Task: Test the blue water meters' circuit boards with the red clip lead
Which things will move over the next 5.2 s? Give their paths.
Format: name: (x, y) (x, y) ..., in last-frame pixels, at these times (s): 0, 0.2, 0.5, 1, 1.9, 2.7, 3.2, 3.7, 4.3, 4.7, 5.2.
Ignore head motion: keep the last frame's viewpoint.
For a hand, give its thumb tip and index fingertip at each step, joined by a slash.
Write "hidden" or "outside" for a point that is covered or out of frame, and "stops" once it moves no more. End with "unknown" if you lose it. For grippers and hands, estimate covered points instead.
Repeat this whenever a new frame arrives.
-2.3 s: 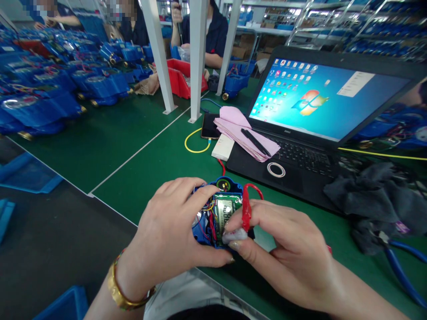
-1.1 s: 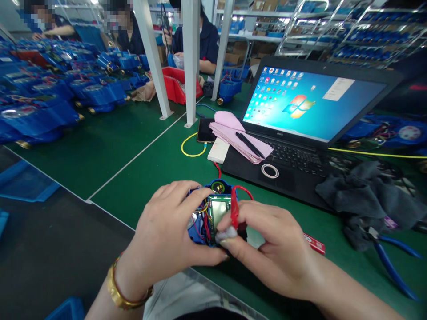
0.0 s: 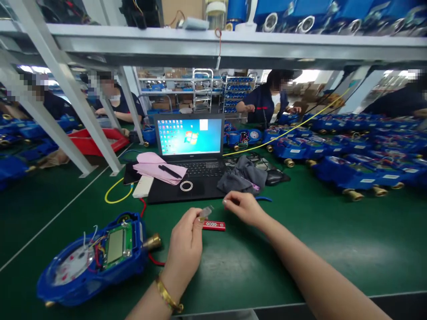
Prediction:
red clip lead with translucent connector: (202, 216) (207, 207) (205, 202) (207, 205) (211, 208) (210, 207) (213, 205) (214, 206) (217, 208) (217, 206) (217, 204)
flat red blade case: (213, 225) (211, 227) (226, 200) (226, 208) (228, 209) (230, 204) (237, 197) (233, 200) (230, 200) (231, 197) (235, 194)
left hand: (202, 216)/(209, 222) (205, 205)/(209, 215) (203, 200)/(206, 210) (205, 203)/(209, 214) (208, 206)/(211, 219) (207, 206)/(211, 218) (211, 206)/(213, 214) (213, 209)/(214, 215) stops
right hand: (221, 202)/(222, 206) (209, 229)/(208, 219) (223, 203)/(225, 207) (220, 209)/(229, 213) (223, 210)/(229, 214) (220, 207)/(229, 209) (228, 194)/(229, 198) (223, 202)/(227, 204) (219, 200)/(224, 205) (219, 194)/(223, 202) (224, 189)/(225, 196)

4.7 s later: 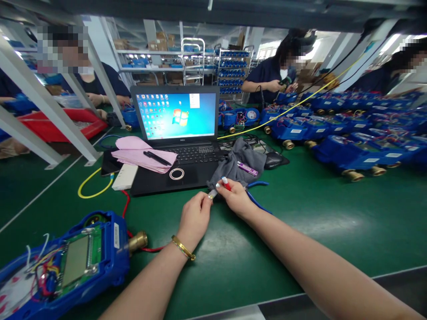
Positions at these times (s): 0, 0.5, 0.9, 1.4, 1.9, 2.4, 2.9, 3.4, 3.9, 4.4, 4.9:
blue water meter with open circuit board: (60, 267) (60, 267) (60, 267) (60, 267) (60, 267) (60, 267) (70, 297) (70, 297) (70, 294) (71, 292) (70, 287)
red clip lead with translucent connector: (211, 196) (211, 194) (206, 194) (207, 194) (212, 214) (194, 228) (50, 298) (77, 300) (76, 299) (69, 304) (75, 291)
flat red blade case: (227, 185) (231, 181) (234, 180) (229, 182) (225, 190) (221, 200) (215, 213) stops
left hand: (209, 197)/(212, 206) (208, 197)/(211, 206) (204, 196)/(208, 207) (205, 197)/(209, 205) (205, 214)/(212, 209) (71, 304)/(1, 260) (99, 314)/(53, 275) (89, 318)/(55, 281) (90, 312)/(56, 279) (88, 310)/(60, 276) (89, 306)/(61, 273)
right hand: (212, 183)/(217, 191) (219, 176)/(219, 184) (219, 177)/(221, 186) (221, 185)/(220, 182) (211, 204)/(209, 221) (190, 238)/(186, 220) outside outside (68, 319)/outside outside (63, 314)/outside

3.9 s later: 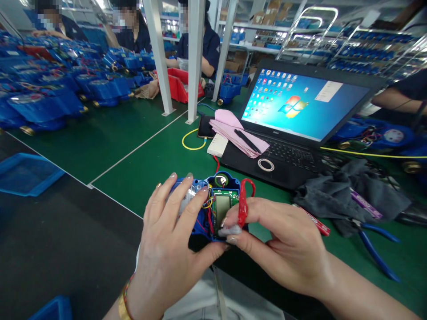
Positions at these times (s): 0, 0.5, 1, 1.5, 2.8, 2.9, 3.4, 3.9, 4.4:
blue water meter with open circuit board: (210, 208) (210, 207) (209, 204) (208, 204) (207, 202) stops
red clip lead with translucent connector: (240, 219) (239, 219) (236, 212) (234, 213) (236, 210) (236, 210) (235, 210) (233, 213) (230, 209)
left hand: (219, 230)/(207, 193) (217, 227)/(208, 192) (218, 225)/(207, 190) (213, 222)/(206, 191) (215, 223)/(206, 190) unknown
right hand: (230, 228)/(227, 229) (230, 227)/(227, 229) (226, 222)/(227, 225) stops

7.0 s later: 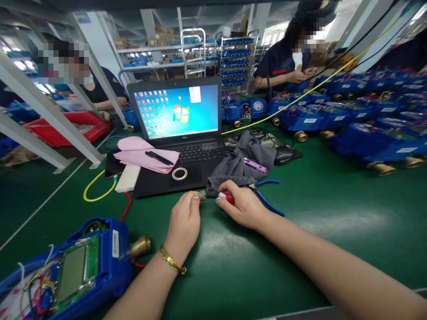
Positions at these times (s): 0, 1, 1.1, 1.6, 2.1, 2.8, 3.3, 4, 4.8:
blue water meter with open circuit board: (57, 277) (57, 277) (57, 277) (57, 277) (57, 277) (57, 277) (57, 277) (57, 277) (55, 308)
red clip lead with translucent connector: (200, 196) (206, 200) (207, 200) (204, 197) (209, 198) (210, 201) (210, 200) (201, 244) (57, 298)
flat red blade case: (227, 197) (228, 200) (229, 200) (229, 192) (231, 184) (228, 193) (235, 181) (200, 215) (200, 215)
left hand: (197, 195)/(205, 202) (203, 200)/(209, 207) (204, 200)/(210, 208) (201, 199)/(205, 204) (207, 200)/(209, 205) (210, 204)/(215, 208) (208, 201)/(212, 208) (189, 293)/(194, 272) outside/(46, 293)
right hand: (217, 199)/(219, 193) (220, 201)/(219, 196) (221, 200)/(219, 195) (217, 201)/(220, 188) (225, 184)/(225, 186) (220, 195)/(226, 202) (220, 184)/(223, 189) (201, 228)/(200, 228) outside

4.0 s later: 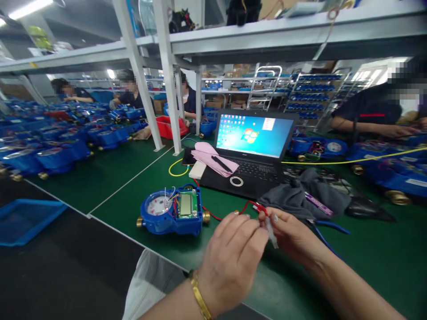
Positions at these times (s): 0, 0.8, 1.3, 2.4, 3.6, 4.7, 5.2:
red clip lead with translucent connector: (268, 224) (192, 204) (193, 210) (192, 212) (195, 208) stops
left hand: (258, 246)/(269, 232) (183, 232)/(177, 203) (184, 229)/(178, 202) (183, 227)/(178, 202) (184, 227)/(178, 201) (183, 226)/(177, 200) (182, 224)/(177, 198)
right hand: (269, 215)/(259, 220) (188, 217)/(185, 214) (187, 218)/(184, 215) (186, 219)/(184, 220) (188, 215)/(187, 215) stops

